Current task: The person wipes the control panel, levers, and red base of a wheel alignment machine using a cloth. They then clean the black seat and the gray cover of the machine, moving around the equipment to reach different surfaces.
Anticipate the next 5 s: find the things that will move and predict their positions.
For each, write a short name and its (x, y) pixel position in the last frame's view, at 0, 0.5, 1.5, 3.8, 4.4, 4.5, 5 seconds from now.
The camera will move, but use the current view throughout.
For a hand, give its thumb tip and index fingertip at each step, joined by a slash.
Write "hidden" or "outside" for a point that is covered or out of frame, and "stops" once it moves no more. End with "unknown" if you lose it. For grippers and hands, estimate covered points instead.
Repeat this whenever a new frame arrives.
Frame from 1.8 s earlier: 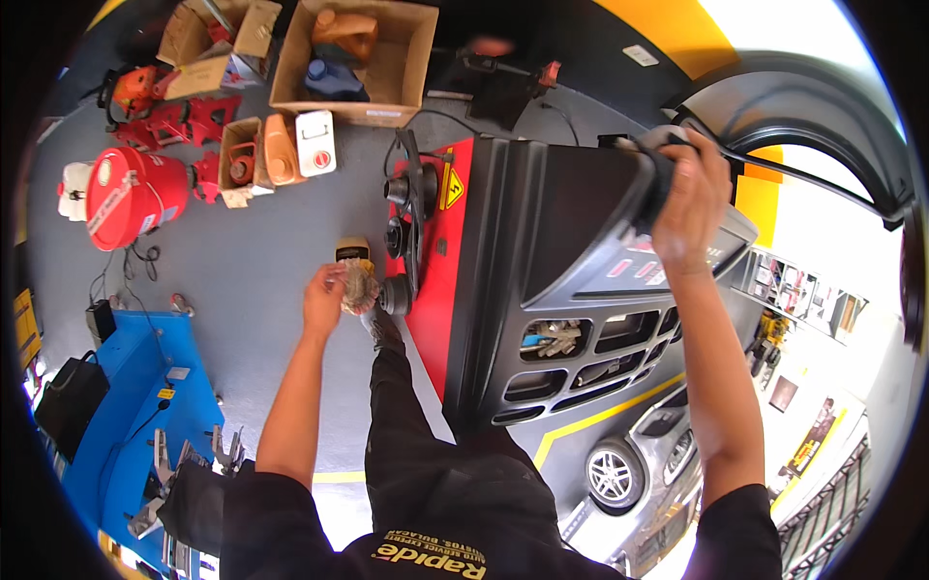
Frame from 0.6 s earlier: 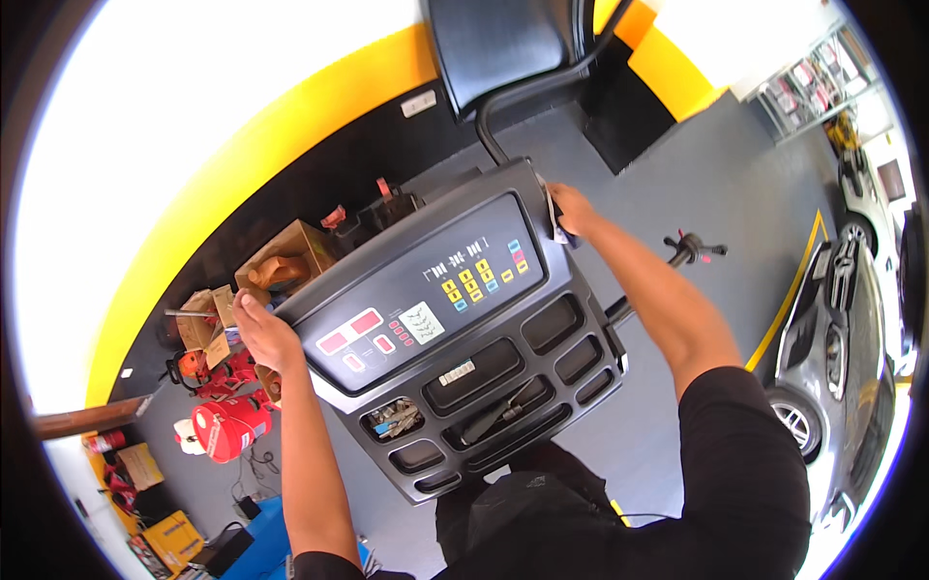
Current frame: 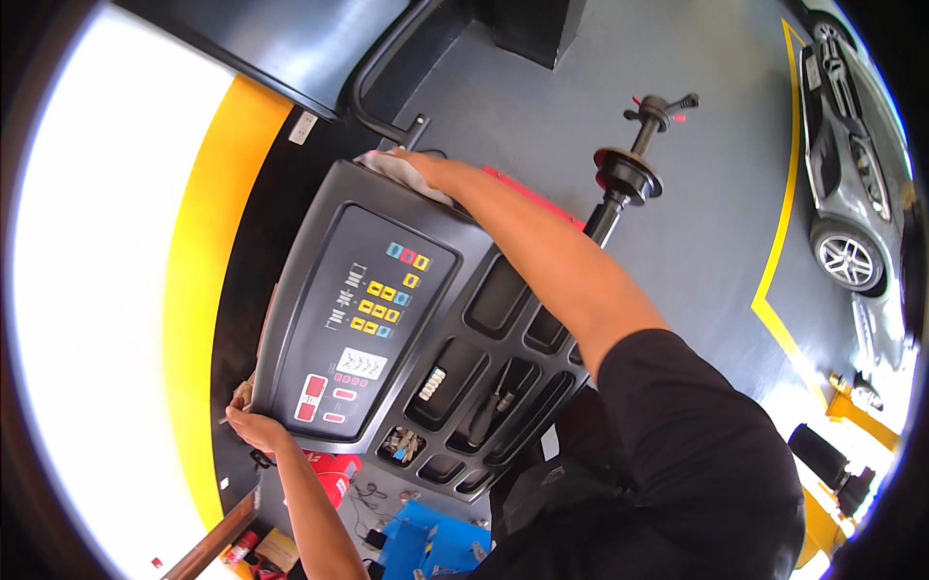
gray and black cleaning cloth: (404, 173) (485, 258) (474, 296) (482, 274) (507, 244) (483, 282) (548, 299)
left hand: (228, 408)/(237, 397) (230, 429)/(240, 419) (230, 423)/(240, 413) (230, 420)/(238, 409) stops
right hand: (382, 154)/(370, 173) (474, 232)/(459, 208) (485, 296)/(490, 272) (490, 288)/(486, 278) (501, 244)/(501, 229) (491, 281)/(487, 264) (547, 302)/(546, 286)

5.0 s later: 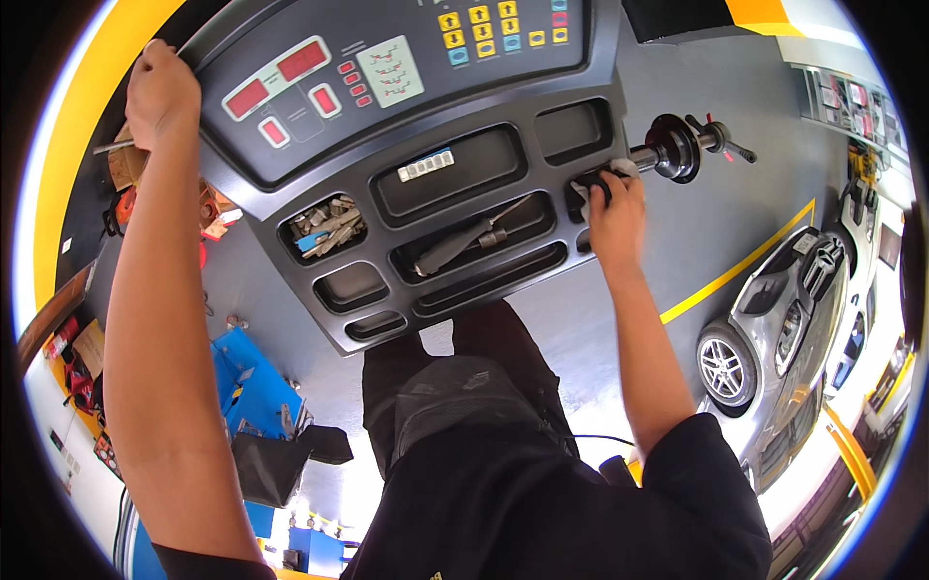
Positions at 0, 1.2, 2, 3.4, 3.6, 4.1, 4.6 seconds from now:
gray and black cleaning cloth: (598, 186) (578, 202) (555, 254) (549, 278) (549, 266) (545, 255) (538, 250)
black-handled screwdriver: (464, 241) (464, 241) (464, 241) (494, 236) (476, 255) (458, 176) (457, 165)
left hand: (154, 46)/(165, 49) (147, 56)/(159, 56) (147, 45)/(152, 51) (505, 255)/(504, 236) (495, 259)/(497, 235) (477, 187)/(468, 168) (503, 174)/(476, 146)
right hand: (598, 186)/(605, 175) (593, 222)/(587, 221) (525, 269)/(530, 268) (562, 285)/(556, 273) (566, 269)/(561, 257) (565, 255)/(562, 245) (554, 248)/(549, 238)

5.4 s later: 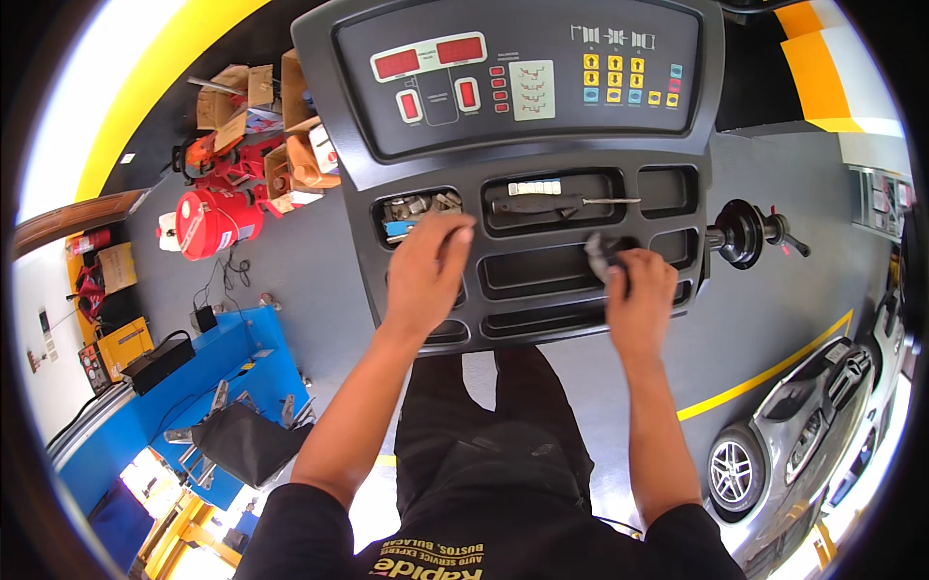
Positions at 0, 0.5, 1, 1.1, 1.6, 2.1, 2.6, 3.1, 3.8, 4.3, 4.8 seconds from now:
gray and black cleaning cloth: (610, 257) (505, 270) (617, 243) (599, 262) (543, 271) (427, 292) (436, 278) (462, 258) (425, 345) (495, 331) (497, 340)
left hand: (470, 234)/(472, 227) (486, 301)/(487, 293) (480, 316)/(481, 312) (479, 319)/(481, 314) (387, 304)/(395, 295) (363, 324)/(380, 320) (368, 326)/(384, 321) (366, 321)/(383, 317) (365, 322)/(382, 319) (386, 324)/(398, 319) (387, 332)/(400, 328)
right hand: (627, 271)/(633, 253) (496, 294)/(495, 271) (610, 280)/(618, 263) (596, 276)/(605, 261) (495, 294)/(501, 293) (443, 315)/(446, 302) (410, 306)/(408, 282) (458, 303)/(463, 291) (448, 366)/(429, 346) (503, 351)/(505, 317) (490, 365)/(482, 342)

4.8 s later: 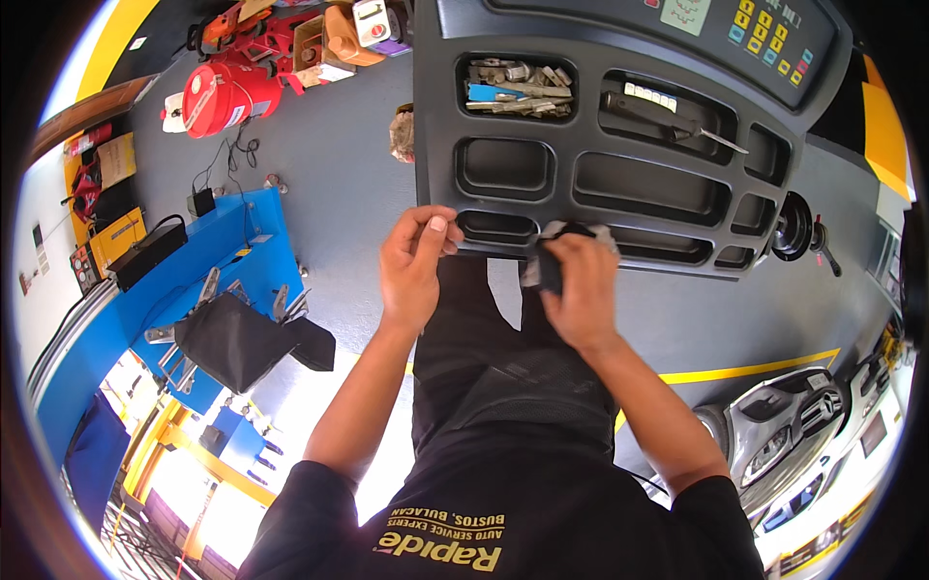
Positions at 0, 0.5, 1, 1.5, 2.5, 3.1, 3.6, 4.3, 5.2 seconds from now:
gray and black cleaning cloth: (560, 254) (491, 261) (456, 250) outside (427, 119) (434, 1) (438, 225) (569, 217) (746, 292)
left hand: (438, 219)/(453, 218) (486, 298)/(499, 295) (443, 241)/(454, 224) outside (452, 158)/(439, 106) (454, 20)/outside (480, 233)/(427, 217) (596, 218)/(551, 217) (743, 292)/(743, 284)
right hand: (543, 281)/(545, 252) (488, 294)/(475, 264) (480, 263)/(466, 231) (513, 271)/(493, 244) (524, 286)/(510, 263) (490, 359)/(484, 323) (591, 426)/(580, 392) (666, 465)/(657, 437) (715, 460)/(709, 435)

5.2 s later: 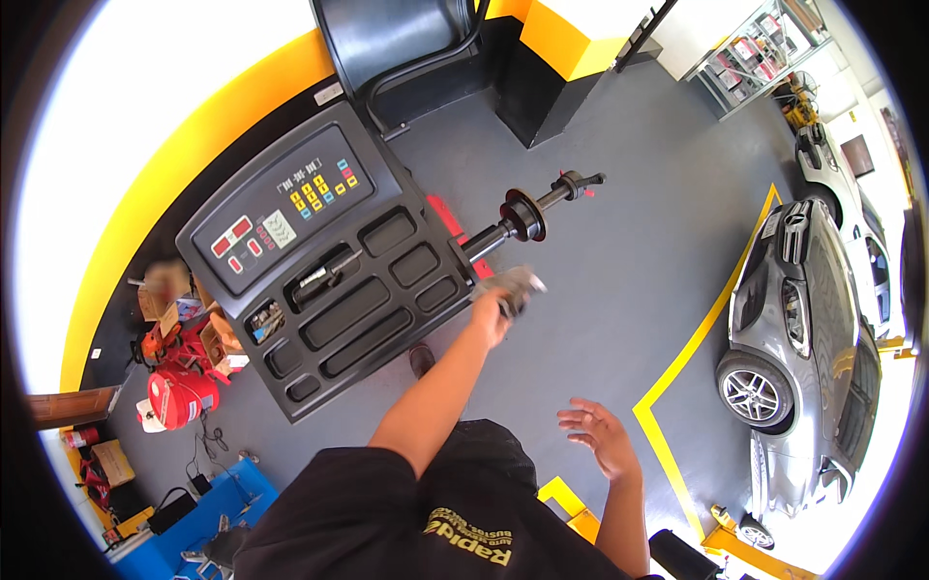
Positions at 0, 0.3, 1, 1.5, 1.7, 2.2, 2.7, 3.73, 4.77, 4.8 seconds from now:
gray and black cleaning cloth: (514, 290) (517, 340) (385, 207) (360, 159) (400, 204) (378, 165) (432, 232) hidden (681, 406) (682, 406)
left hand: (505, 293)/(511, 287) (532, 366)/(526, 331) (357, 221)/(353, 211) (342, 89)/(340, 81) (342, 90)/(337, 86) (343, 89)/(340, 91) (336, 89)/(328, 92) (528, 533)/(529, 533) (551, 562)/(550, 555) (551, 561)/(550, 554)
right hand: (586, 410)/(573, 399) (521, 330)/(518, 323) (394, 202)/(392, 186) (363, 154)/(363, 139) (400, 202)/(394, 179) (375, 159)/(378, 156) (419, 217)/(414, 205) (477, 470)/(483, 470) (669, 412)/(648, 402) (670, 413)/(651, 405)

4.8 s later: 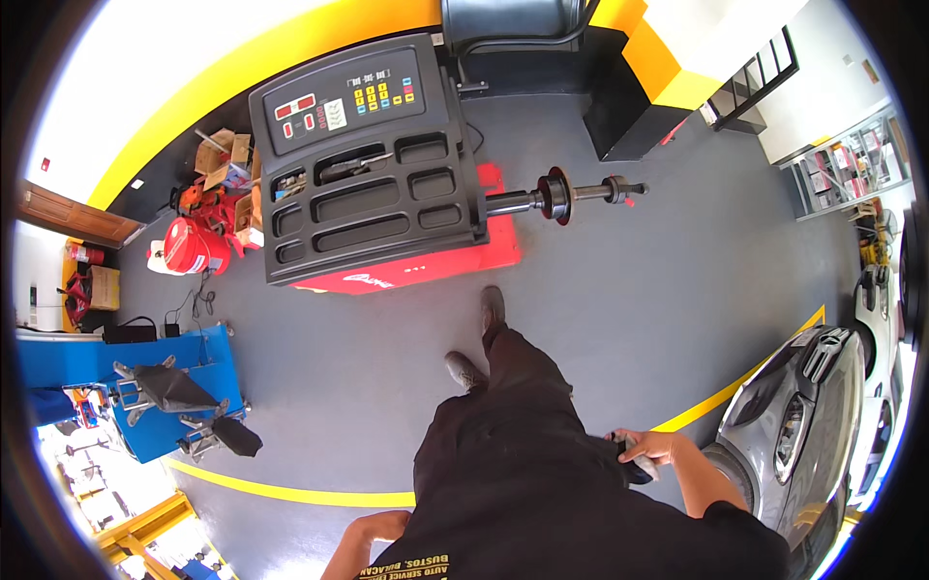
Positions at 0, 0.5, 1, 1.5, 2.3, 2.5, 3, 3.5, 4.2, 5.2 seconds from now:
gray and black cleaning cloth: (633, 457) (566, 251) (482, 219) (495, 204) (515, 202) (524, 198) (506, 199) (492, 212) (515, 199) (481, 215)
left hand: (417, 539)/(422, 533) (424, 351)/(423, 345) (468, 221)/(461, 212) (464, 217)/(453, 202) (538, 284)/(538, 280) (540, 289)/(540, 284) (521, 277)/(521, 273) (484, 202)/(484, 193) (507, 284)/(510, 279) (492, 261)/(498, 253)
right hand: (617, 457)/(603, 440) (566, 255)/(567, 249) (487, 209)/(486, 205) (487, 218)/(484, 202) (497, 210)/(499, 203) (502, 206)/(503, 200) (514, 209)/(508, 192) (484, 216)/(479, 193) (486, 204)/(484, 194) (483, 211)/(473, 181)

